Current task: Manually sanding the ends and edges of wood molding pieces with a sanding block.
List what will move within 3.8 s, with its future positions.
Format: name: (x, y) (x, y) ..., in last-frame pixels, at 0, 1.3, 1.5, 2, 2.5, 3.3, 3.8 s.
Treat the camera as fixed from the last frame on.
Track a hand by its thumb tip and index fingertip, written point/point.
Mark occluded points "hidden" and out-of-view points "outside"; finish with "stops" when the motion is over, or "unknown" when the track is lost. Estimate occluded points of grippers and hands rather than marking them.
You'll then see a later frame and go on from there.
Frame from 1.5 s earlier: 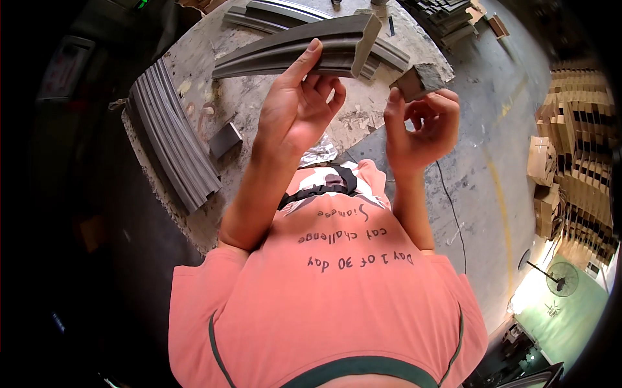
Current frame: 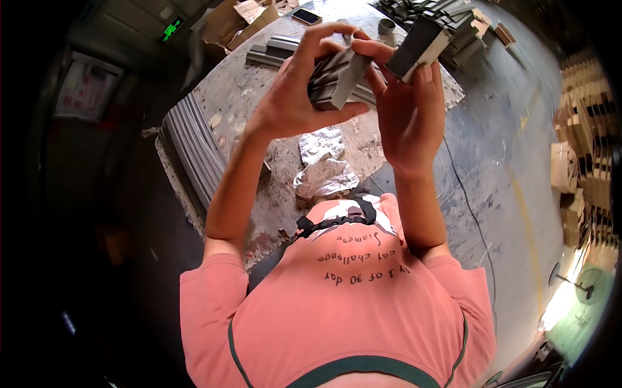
curved gray wood molding piece: (335, 78) (391, 106) (385, 101) (369, 93) (371, 95) (391, 103) (388, 108)
gray sanding block: (418, 48) (440, 125) (441, 124) (431, 114) (436, 121) (450, 119) (460, 129)
left hand: (369, 114)/(354, 35) (405, 115)/(394, 73) (401, 109)/(387, 65) (391, 103)/(367, 55) (391, 105)/(364, 54) (417, 112)/(411, 72) (424, 123)/(435, 78)
right hand: (435, 73)/(408, 46) (427, 142)/(443, 124) (425, 137)/(439, 119) (409, 135)/(433, 118) (417, 132)/(441, 118) (437, 136)/(461, 126) (446, 140)/(466, 140)

